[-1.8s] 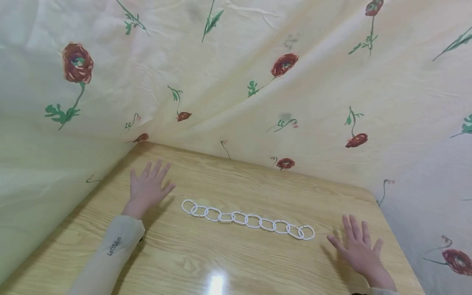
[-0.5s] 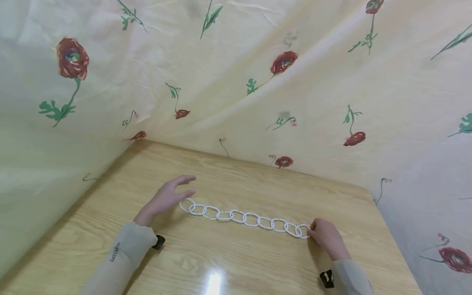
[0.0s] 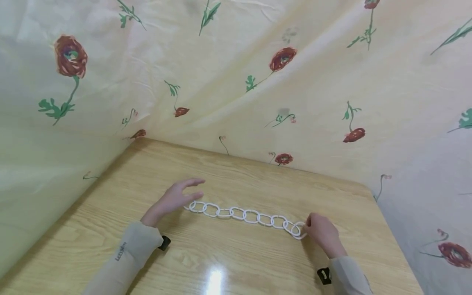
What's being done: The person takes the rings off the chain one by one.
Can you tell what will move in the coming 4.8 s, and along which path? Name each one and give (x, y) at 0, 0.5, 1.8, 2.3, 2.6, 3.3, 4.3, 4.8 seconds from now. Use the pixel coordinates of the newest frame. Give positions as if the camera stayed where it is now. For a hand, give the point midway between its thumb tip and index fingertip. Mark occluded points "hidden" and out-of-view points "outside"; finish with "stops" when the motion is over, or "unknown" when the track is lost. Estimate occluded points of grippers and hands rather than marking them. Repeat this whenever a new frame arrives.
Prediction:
white plastic ring chain: (244, 215) (245, 215) (241, 214) (244, 216) (248, 214) (223, 211) (220, 212) (218, 210)
white plastic ring: (299, 229) (300, 228) (295, 206) (288, 200) (283, 196) (274, 195) (265, 199) (265, 202)
white plastic ring: (292, 229) (292, 229) (287, 216) (280, 211) (277, 209) (266, 207) (258, 207) (257, 208)
left hand: (212, 187) (225, 194) (250, 196) (262, 202) (270, 206) (276, 211) (265, 214) (263, 212)
right hand: (316, 229) (315, 227) (307, 206) (299, 200) (294, 197) (286, 195) (278, 196) (279, 197)

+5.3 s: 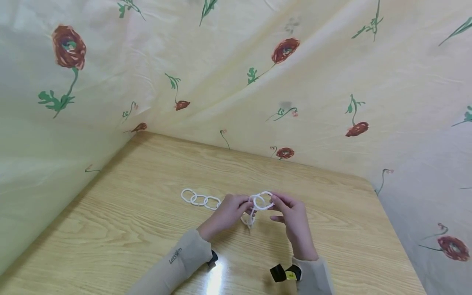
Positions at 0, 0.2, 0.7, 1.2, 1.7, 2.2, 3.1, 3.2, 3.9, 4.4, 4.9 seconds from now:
white plastic ring: (264, 200) (264, 203) (259, 206) (259, 209) (262, 207) (265, 206) (278, 198) (279, 197) (285, 200) (287, 204) (287, 207)
right hand: (278, 195) (278, 197) (272, 200) (272, 200) (274, 200) (277, 198) (293, 196) (294, 197) (300, 200) (302, 204) (301, 208)

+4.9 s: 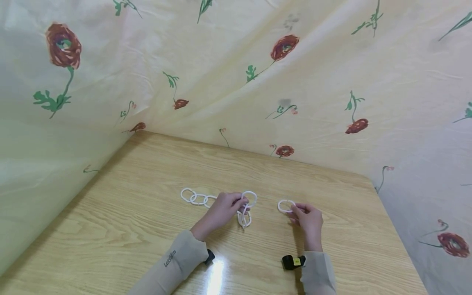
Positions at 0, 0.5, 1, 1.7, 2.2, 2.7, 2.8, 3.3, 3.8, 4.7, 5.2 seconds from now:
white plastic ring: (249, 198) (251, 200) (252, 201) (253, 202) (253, 202) (253, 203) (254, 204) (255, 206) (255, 206) (255, 205) (258, 201)
left hand: (256, 204) (257, 206) (258, 207) (259, 208) (259, 208) (259, 209) (259, 210) (261, 210) (262, 212) (267, 214) (267, 216)
right hand: (301, 207) (299, 208) (301, 209) (294, 201) (275, 200) (267, 200) (267, 200) (267, 201) (268, 203) (269, 201) (272, 198)

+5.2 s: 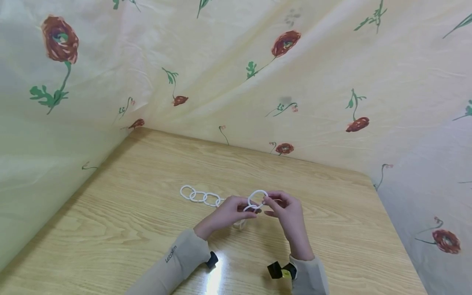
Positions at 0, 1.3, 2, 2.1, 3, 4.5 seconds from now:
white plastic ring chain: (221, 202) (228, 214) (230, 214) stops
white plastic ring: (257, 199) (265, 195) (267, 195) (267, 195) (258, 195) (263, 190)
left hand: (266, 214) (261, 210) (259, 205) stops
right hand: (272, 196) (280, 194) (282, 193) (281, 194) (274, 199) (277, 195)

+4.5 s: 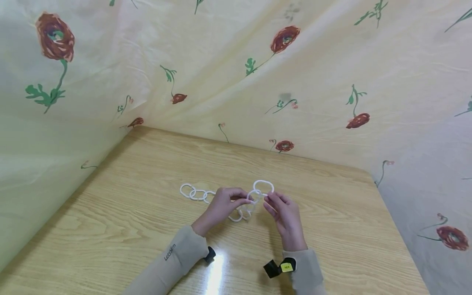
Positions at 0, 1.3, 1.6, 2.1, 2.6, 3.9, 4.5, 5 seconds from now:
white plastic ring: (263, 188) (306, 188) (308, 193) (305, 199) (303, 203) (298, 202) stops
right hand: (277, 193) (319, 193) (321, 195) (319, 201) (318, 204) (307, 193) (276, 195) (266, 201)

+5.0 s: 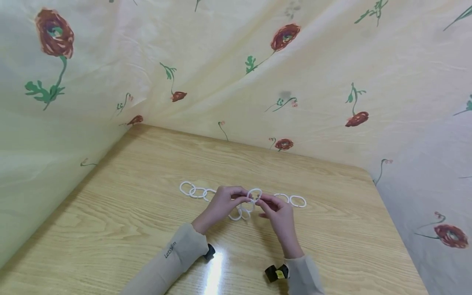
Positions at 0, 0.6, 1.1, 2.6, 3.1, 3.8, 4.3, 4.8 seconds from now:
white plastic ring chain: (232, 211) (231, 212) (221, 202) (231, 204) (232, 205) stops
left hand: (259, 199) (260, 200) (265, 207) (261, 210) (258, 205) (255, 198) (256, 200) (257, 202)
right hand: (266, 199) (268, 200) (269, 202) (281, 204) (281, 204) (282, 204) (280, 205) (277, 206)

